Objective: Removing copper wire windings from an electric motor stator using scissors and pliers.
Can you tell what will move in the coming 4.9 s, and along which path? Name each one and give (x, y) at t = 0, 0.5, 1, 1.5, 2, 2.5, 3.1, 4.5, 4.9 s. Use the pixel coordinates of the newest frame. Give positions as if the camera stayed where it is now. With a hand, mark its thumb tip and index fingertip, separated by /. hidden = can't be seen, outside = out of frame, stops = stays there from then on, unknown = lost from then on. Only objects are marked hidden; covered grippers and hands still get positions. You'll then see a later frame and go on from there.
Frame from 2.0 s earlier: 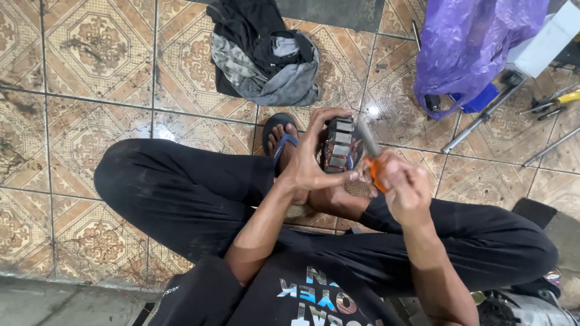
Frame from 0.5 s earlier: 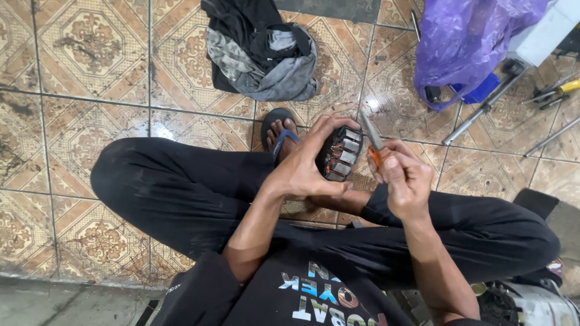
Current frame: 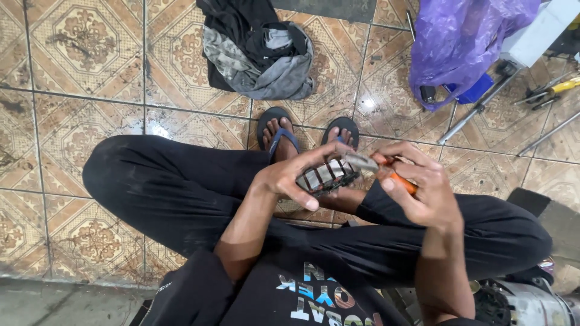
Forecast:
motor stator with copper windings: (328, 175) (333, 174) (336, 134) (333, 140) (337, 166) (342, 179) (333, 151) (327, 139) (325, 137)
orange-handled needle-nose pliers: (381, 168) (380, 174) (372, 153) (365, 151) (379, 158) (379, 153) (369, 160) (362, 146) (357, 148)
left hand: (316, 209)/(358, 155) (316, 184)/(357, 143) (353, 146)/(320, 99) (347, 164)/(332, 106) (340, 208)/(356, 133) (330, 212)/(352, 155) (347, 188)/(333, 126) (346, 167)/(322, 107) (340, 160)/(314, 105)
right hand: (382, 180)/(384, 187) (384, 183)/(388, 197) (381, 162)/(379, 181) (372, 157)/(367, 179) (397, 159)/(381, 156) (398, 154)/(389, 178) (374, 163)/(375, 183) (368, 157)/(368, 174) (360, 155)/(356, 164)

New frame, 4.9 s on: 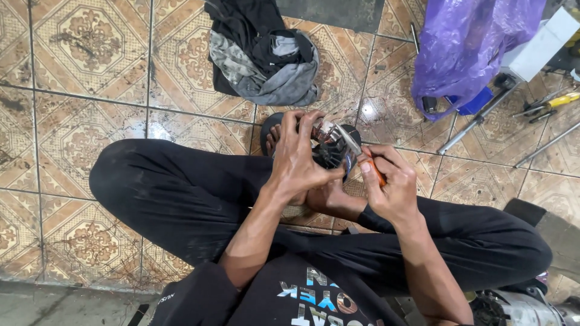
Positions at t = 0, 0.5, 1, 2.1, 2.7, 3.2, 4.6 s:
orange-handled needle-nose pliers: (362, 156) (365, 157) (370, 150) (362, 157) (357, 157) (366, 163) (386, 164)
left hand: (345, 168)/(321, 113) (347, 173)/(329, 114) (348, 171)/(329, 109) (345, 175)/(321, 114) (336, 171)/(319, 115) (352, 185)/(340, 118) (351, 184)/(337, 121)
right hand: (365, 164)/(360, 172) (379, 153)/(365, 163) (368, 157)/(368, 165) (358, 166)/(365, 172) (352, 163)/(361, 174) (384, 159)/(381, 182) (404, 171)/(397, 193)

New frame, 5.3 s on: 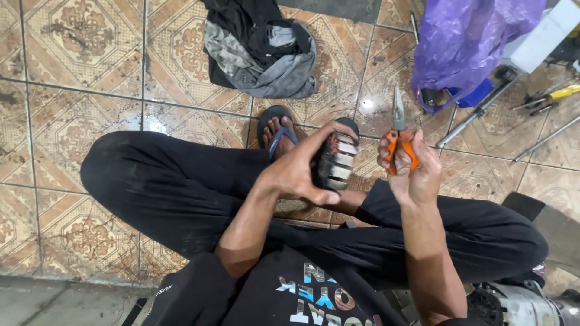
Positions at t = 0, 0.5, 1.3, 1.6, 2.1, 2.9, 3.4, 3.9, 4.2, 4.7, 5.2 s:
motor stator with copper windings: (335, 161) (341, 171) (331, 160) (337, 161) (333, 162) (338, 144) (334, 147) (344, 157) (338, 149) (346, 167) (361, 196)
orange-handled needle-nose pliers: (399, 132) (403, 132) (369, 155) (375, 157) (365, 153) (372, 150) (396, 140) (408, 150) (447, 125) (466, 135) (510, 138)
left hand: (339, 210)/(359, 141) (329, 210)/(371, 150) (328, 189)/(353, 139) (338, 199)/(348, 135) (340, 195)/(336, 128) (353, 179)/(334, 115) (348, 187)/(349, 123) (358, 191)/(340, 137) (342, 181)/(350, 128) (366, 202)/(338, 127) (352, 230)/(382, 172)
right hand: (420, 131)/(401, 142) (429, 128)/(405, 141) (384, 157)/(381, 185) (384, 158)/(384, 185) (367, 154)/(366, 168) (388, 145)/(380, 172) (419, 138)/(404, 147) (426, 151)/(413, 148) (464, 129)/(440, 137) (490, 143)/(456, 131) (524, 143)/(504, 147)

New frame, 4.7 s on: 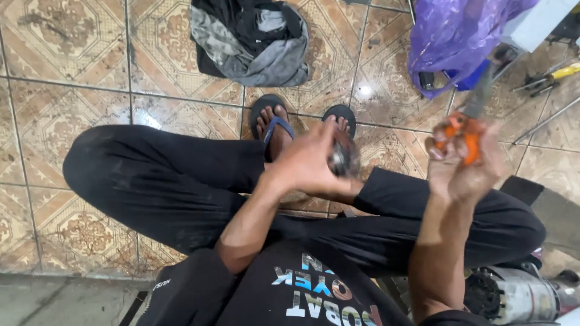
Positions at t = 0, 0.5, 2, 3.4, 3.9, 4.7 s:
motor stator with copper windings: (342, 156) (358, 186) (339, 156) (335, 152) (326, 153) (335, 149)
orange-handled needle-nose pliers: (466, 120) (512, 122) (384, 148) (377, 148) (377, 145) (366, 141)
left hand: (363, 192)/(333, 114) (348, 221)/(379, 160) (335, 191)/(356, 131) (333, 186)/(347, 124) (322, 193)/(344, 127) (351, 182)/(329, 113)
right hand: (491, 127)/(456, 115) (528, 126)/(506, 131) (402, 148)/(399, 178) (392, 146)/(383, 170) (388, 148)/(381, 168) (371, 143)/(373, 161)

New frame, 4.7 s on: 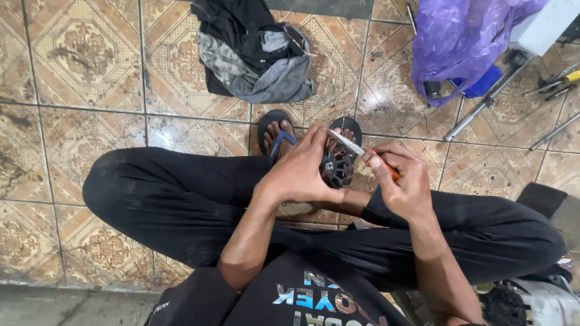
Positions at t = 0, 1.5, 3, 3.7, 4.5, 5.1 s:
motor stator with copper windings: (335, 165) (324, 150) (324, 153) (327, 152) (329, 143) (332, 153)
orange-handled needle-nose pliers: (367, 156) (355, 151) (354, 176) (343, 178) (385, 150) (384, 153)
left hand: (352, 198)/(329, 129) (337, 169)/(318, 116) (345, 173)/(321, 121) (339, 174)/(323, 122) (346, 168)/(337, 107) (343, 189)/(344, 126)
right hand: (371, 158)/(375, 175) (352, 162)/(363, 166) (365, 181)/(363, 209) (366, 178)/(365, 202) (403, 153)/(409, 183) (388, 154)/(383, 181)

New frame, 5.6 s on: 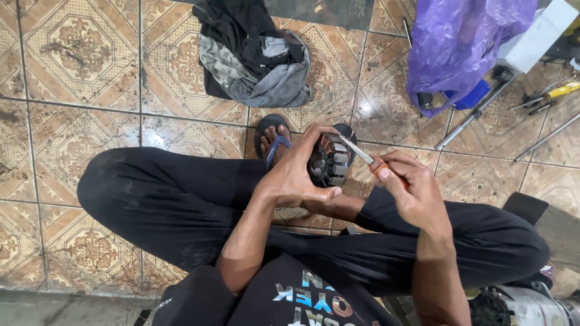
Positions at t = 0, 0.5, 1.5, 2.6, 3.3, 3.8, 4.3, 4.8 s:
motor stator with copper windings: (329, 160) (327, 172) (323, 154) (332, 157) (324, 149) (321, 150) (332, 152) (338, 164)
orange-handled needle-nose pliers: (374, 164) (370, 168) (352, 180) (396, 165) (367, 170) (353, 174) (343, 184) (399, 159)
left hand: (338, 196)/(340, 134) (333, 206)/(341, 140) (342, 177)/(322, 123) (347, 189)/(339, 122) (341, 175)/(324, 119) (341, 168)/(320, 118) (348, 184)/(335, 122) (346, 198)/(349, 136)
right hand: (381, 171)/(386, 192) (375, 178)/(376, 192) (369, 179)/(354, 189) (414, 173)/(403, 181) (387, 174)/(392, 198) (374, 174)/(380, 202) (362, 185)/(358, 212) (419, 159)/(413, 182)

